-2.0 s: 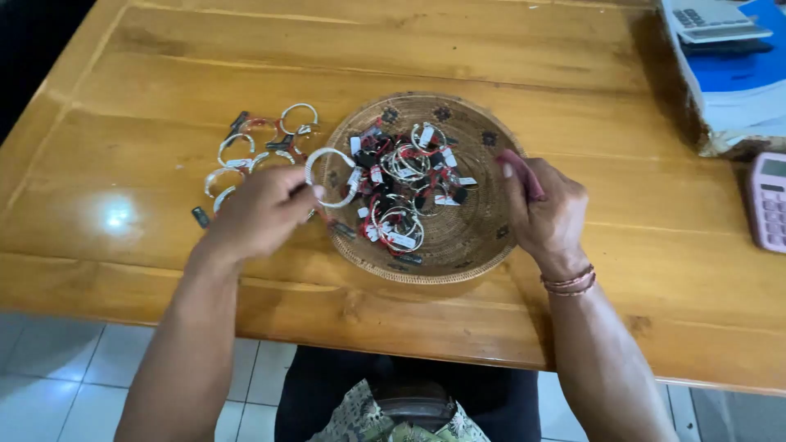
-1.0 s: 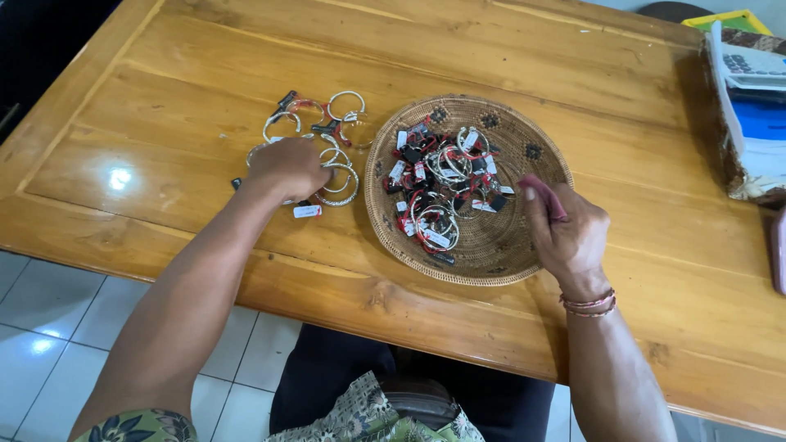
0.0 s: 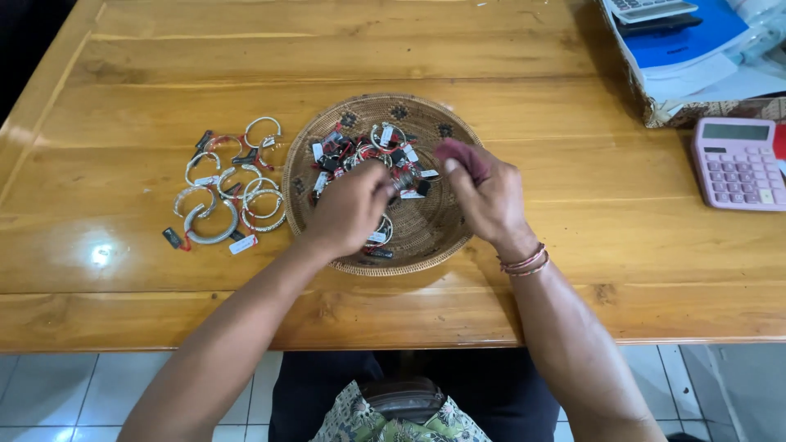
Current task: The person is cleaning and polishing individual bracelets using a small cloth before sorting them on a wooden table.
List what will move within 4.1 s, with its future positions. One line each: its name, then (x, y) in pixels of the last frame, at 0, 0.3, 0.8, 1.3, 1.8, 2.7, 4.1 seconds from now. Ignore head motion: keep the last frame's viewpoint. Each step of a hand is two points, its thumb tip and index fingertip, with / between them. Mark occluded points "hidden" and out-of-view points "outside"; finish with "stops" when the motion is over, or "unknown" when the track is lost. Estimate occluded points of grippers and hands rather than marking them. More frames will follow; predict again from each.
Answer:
thin silver bracelet with red string: (400, 183) (376, 157) (384, 122) (371, 137) (384, 155) (405, 185) (396, 179)
pink polishing cloth: (462, 157) (449, 147) (430, 120) (428, 138) (408, 176) (424, 161) (425, 179)
left hand: (389, 193)/(387, 193) (366, 144)/(372, 149) (372, 133)/(383, 137) (362, 140)/(372, 163) (401, 181)/(402, 199) (401, 185)/(410, 192) (393, 176)/(407, 176)
right hand: (449, 159)/(440, 153) (455, 162)/(448, 150) (435, 125)/(423, 123) (437, 138)/(432, 143) (405, 163)/(401, 167) (419, 163)/(411, 164) (425, 169)/(409, 181)

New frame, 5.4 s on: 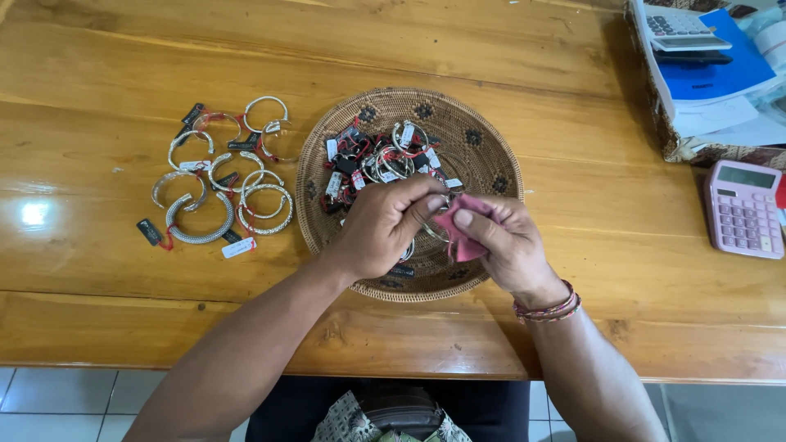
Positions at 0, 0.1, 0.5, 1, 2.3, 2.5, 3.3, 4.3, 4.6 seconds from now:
thin silver bracelet with red string: (442, 215) (443, 217) (438, 216) (438, 218) (440, 225) (443, 221) (432, 209) (434, 224) (443, 231)
pink polishing cloth: (464, 226) (461, 223) (460, 219) (450, 229) (461, 231) (477, 208) (481, 206) (455, 222) (465, 232)
left hand: (437, 194)/(448, 210) (441, 203)/(444, 218) (436, 193)/(447, 208) (432, 193)/(448, 201) (441, 195)/(458, 199) (438, 194)/(453, 193) (430, 185)/(435, 202) (442, 198)/(448, 210) (449, 206)/(460, 215)
right hand: (459, 215)/(449, 226) (462, 209)/(451, 223) (450, 201)/(443, 227) (450, 208)/(445, 237) (457, 221)/(443, 232) (484, 187)/(464, 223) (499, 180)/(467, 195) (448, 205)/(441, 235) (466, 194)/(455, 234)

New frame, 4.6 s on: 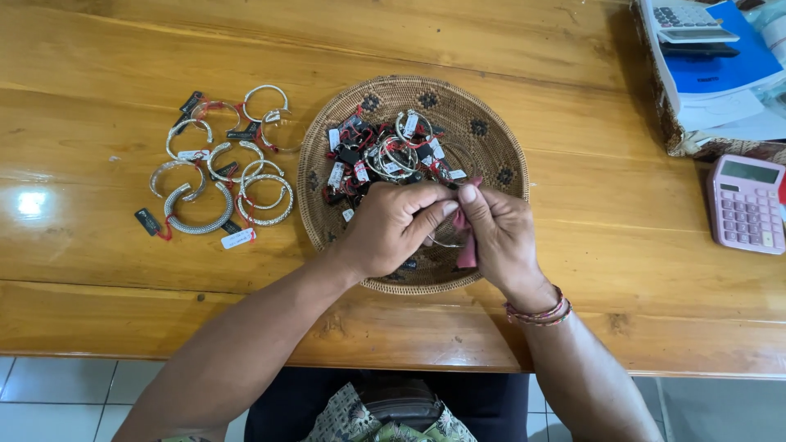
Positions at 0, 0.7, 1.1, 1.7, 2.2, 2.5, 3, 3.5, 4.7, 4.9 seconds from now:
thin silver bracelet with red string: (445, 225) (437, 214) (442, 210) (452, 211) (462, 211) (455, 197) (448, 206) (441, 210) (445, 220) (447, 214)
pink polishing cloth: (467, 226) (450, 217) (449, 224) (476, 209) (473, 211) (487, 209) (461, 206) (454, 212) (466, 218) (465, 220)
left hand: (452, 199)/(462, 208) (441, 183)/(447, 199) (439, 186)/(447, 201) (470, 238)/(473, 225) (456, 202)/(460, 209) (446, 195)/(449, 207) (445, 208)/(451, 221) (447, 210)/(453, 223) (446, 214)/(450, 228) (441, 207)/(446, 219)
right hand: (469, 187)/(456, 228) (419, 239)/(438, 229) (424, 230)/(443, 229) (476, 181)/(464, 215) (484, 174)/(467, 210) (508, 184)/(496, 190) (461, 204)/(462, 207) (453, 211)/(456, 211) (485, 203)/(482, 225) (470, 212)/(471, 228)

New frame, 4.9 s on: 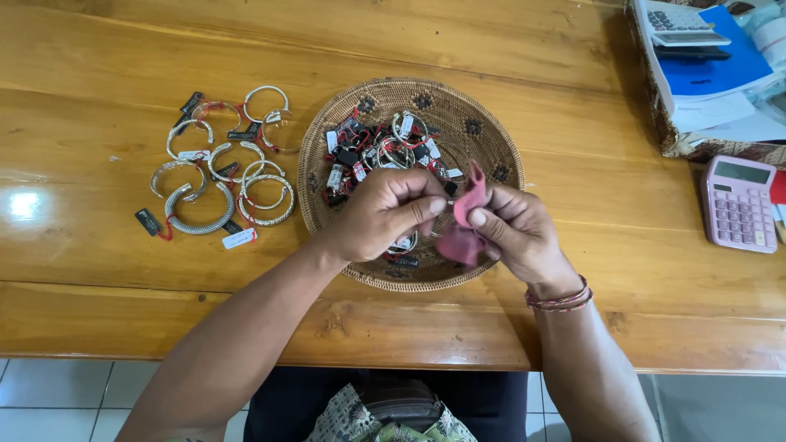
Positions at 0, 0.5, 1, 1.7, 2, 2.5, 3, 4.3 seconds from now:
left hand: (443, 204)/(447, 216) (445, 201)/(444, 216) (449, 213)/(450, 225) (442, 208)/(449, 215) (454, 215)/(459, 224) (446, 210)/(452, 217) (447, 210)/(452, 213) (446, 194)/(446, 205)
right hand: (471, 210)/(471, 226) (462, 210)/(463, 233) (478, 200)/(480, 229) (480, 203)/(478, 227) (470, 206)/(474, 236) (472, 203)/(469, 230) (486, 198)/(482, 226) (477, 197)/(468, 222)

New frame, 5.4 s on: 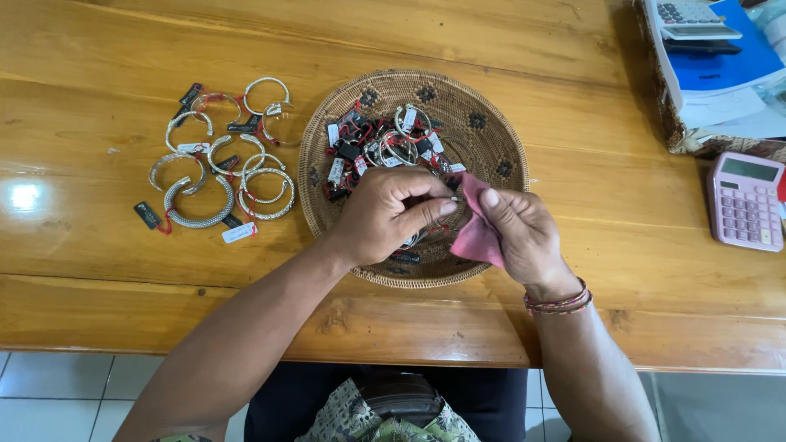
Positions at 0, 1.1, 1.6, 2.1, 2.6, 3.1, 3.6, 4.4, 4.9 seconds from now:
pink polishing cloth: (478, 222) (473, 219) (477, 218) (487, 214) (489, 211) (486, 203) (469, 202) (480, 198) (483, 201)
right hand: (485, 187)/(472, 235) (470, 201)/(467, 236) (473, 199)/(467, 234) (478, 191)/(466, 225) (496, 190)/(470, 202) (483, 208)/(473, 208) (473, 200)/(463, 222) (466, 206)/(458, 226) (469, 212)/(463, 234)

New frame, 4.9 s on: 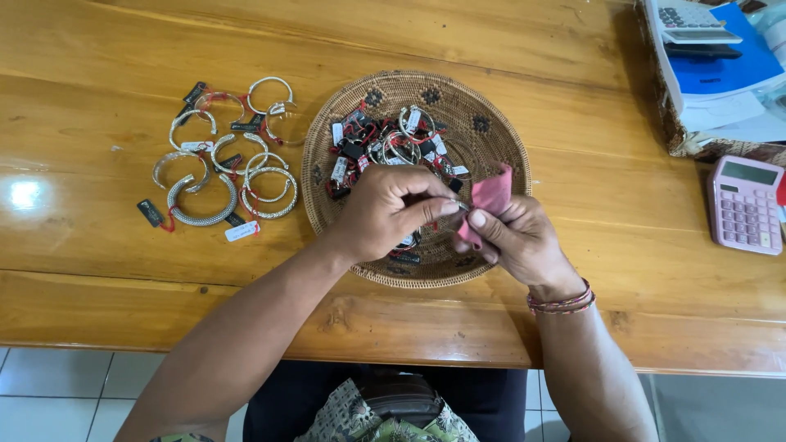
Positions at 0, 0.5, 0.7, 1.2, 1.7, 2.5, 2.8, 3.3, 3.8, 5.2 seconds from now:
thin silver bracelet with red string: (458, 212) (457, 209) (461, 213) (457, 219) (453, 222) (449, 222) (449, 226) (447, 218) (449, 222) (451, 214)
left hand: (456, 198)/(455, 206) (456, 192)/(456, 202) (460, 206)/(459, 213) (460, 207)/(457, 217) (459, 210)/(459, 217) (461, 213)/(460, 218) (468, 219)/(461, 228) (459, 212)/(462, 214) (465, 217)/(463, 221) (455, 202)/(459, 208)
right hand: (473, 213)/(466, 235) (462, 224)/(451, 231) (478, 213)/(463, 232) (478, 211)/(463, 229) (484, 209)/(461, 228) (482, 210)/(465, 233) (482, 217)/(465, 236) (488, 200)/(466, 221) (487, 196)/(464, 213) (478, 200)/(457, 222)

